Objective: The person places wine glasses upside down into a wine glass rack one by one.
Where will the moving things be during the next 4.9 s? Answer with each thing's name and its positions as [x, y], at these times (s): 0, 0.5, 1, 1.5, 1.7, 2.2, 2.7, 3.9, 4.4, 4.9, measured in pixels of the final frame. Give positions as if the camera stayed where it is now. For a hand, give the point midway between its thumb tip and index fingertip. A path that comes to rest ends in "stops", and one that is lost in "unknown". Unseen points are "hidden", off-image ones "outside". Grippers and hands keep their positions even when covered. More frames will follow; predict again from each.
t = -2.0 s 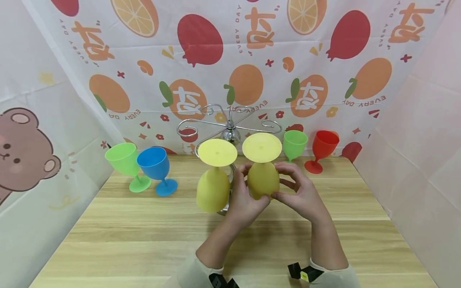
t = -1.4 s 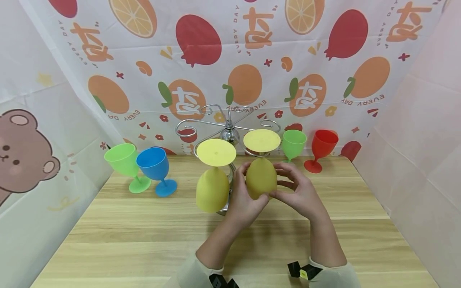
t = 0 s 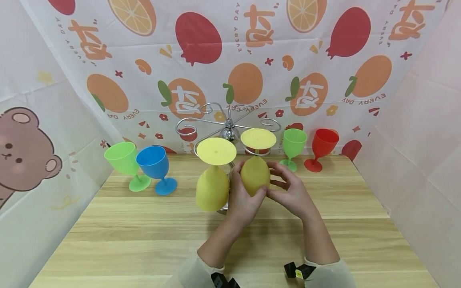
yellow plastic wine glass: [214, 178] [214, 178] [214, 178] [214, 178] [214, 178] [214, 178] [214, 178] [214, 178] [214, 178] [234, 183]
chrome wine glass rack: [229, 135] [229, 135] [229, 135] [229, 135] [229, 135] [229, 135] [229, 135] [232, 162] [233, 163] [225, 157]
left hand: [242, 174] [244, 173] [244, 173] [244, 173] [243, 174] [240, 187] [171, 164] [223, 164] [222, 164] [219, 166]

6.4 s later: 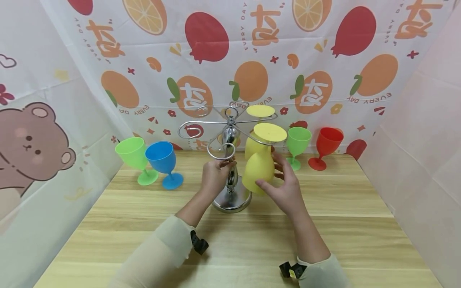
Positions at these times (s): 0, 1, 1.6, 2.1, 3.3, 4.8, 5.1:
yellow plastic wine glass: [261, 162] [266, 155] stops
green plastic wine glass: [297, 145] [297, 145] [297, 145] [297, 145] [292, 148] [304, 164] [308, 175]
left hand: [224, 163] [222, 164] [224, 168] [225, 173] [226, 178] [225, 164] [223, 158]
right hand: [253, 166] [258, 161] [259, 161] [272, 153] [276, 132] [286, 155] [289, 169]

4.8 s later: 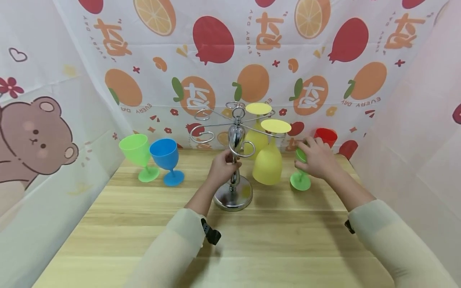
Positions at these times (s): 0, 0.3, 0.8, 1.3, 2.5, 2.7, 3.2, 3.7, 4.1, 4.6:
green plastic wine glass: [303, 162] [307, 172] [304, 197] [289, 193] [262, 185] [258, 184] [252, 183] [249, 184] stops
left hand: [228, 162] [227, 156] [227, 156] [227, 158] [225, 168] [231, 178] [231, 184] [229, 184] [226, 181] [226, 180]
right hand: [285, 154] [289, 166] [297, 183] [292, 177] [276, 177] [274, 178] [268, 181] [261, 183] [249, 191] [243, 195]

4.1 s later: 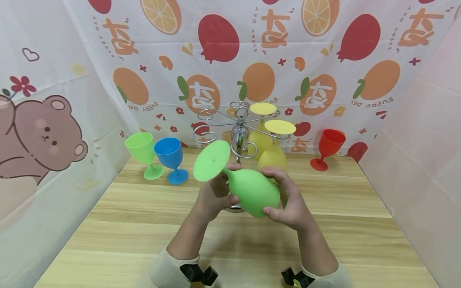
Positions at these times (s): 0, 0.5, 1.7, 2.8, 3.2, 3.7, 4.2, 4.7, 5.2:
green plastic wine glass: [245, 186] [246, 184] [256, 170] [254, 167] [251, 168] [248, 170] [248, 172] stops
right hand: [251, 192] [244, 195] [250, 181] [247, 179] [245, 178] [242, 180] stops

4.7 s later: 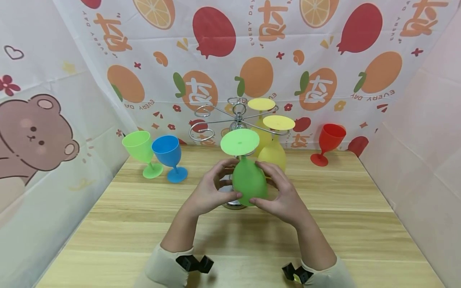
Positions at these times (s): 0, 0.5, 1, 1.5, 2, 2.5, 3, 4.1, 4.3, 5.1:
left hand: [228, 177] [228, 176] [228, 177] [228, 176] [228, 174] [227, 173] [226, 171] [227, 173] [225, 174] [160, 154]
right hand: [240, 183] [240, 181] [239, 181] [239, 178] [239, 176] [238, 176] [237, 173] [238, 176] [239, 177] [231, 176]

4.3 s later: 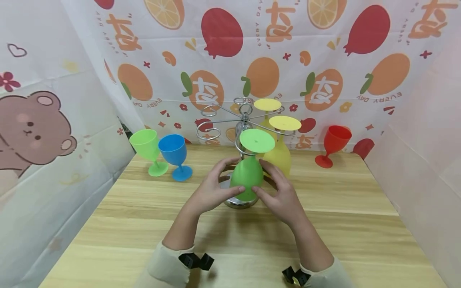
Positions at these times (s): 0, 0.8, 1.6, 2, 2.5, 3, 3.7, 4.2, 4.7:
blue plastic wine glass: [175, 155] [175, 155] [175, 155] [180, 155] [180, 154] [179, 153] [182, 165] [183, 170] [186, 178]
left hand: [230, 172] [167, 152] [172, 141] [174, 143] [173, 143] [174, 144] [172, 146] [159, 152] [164, 164]

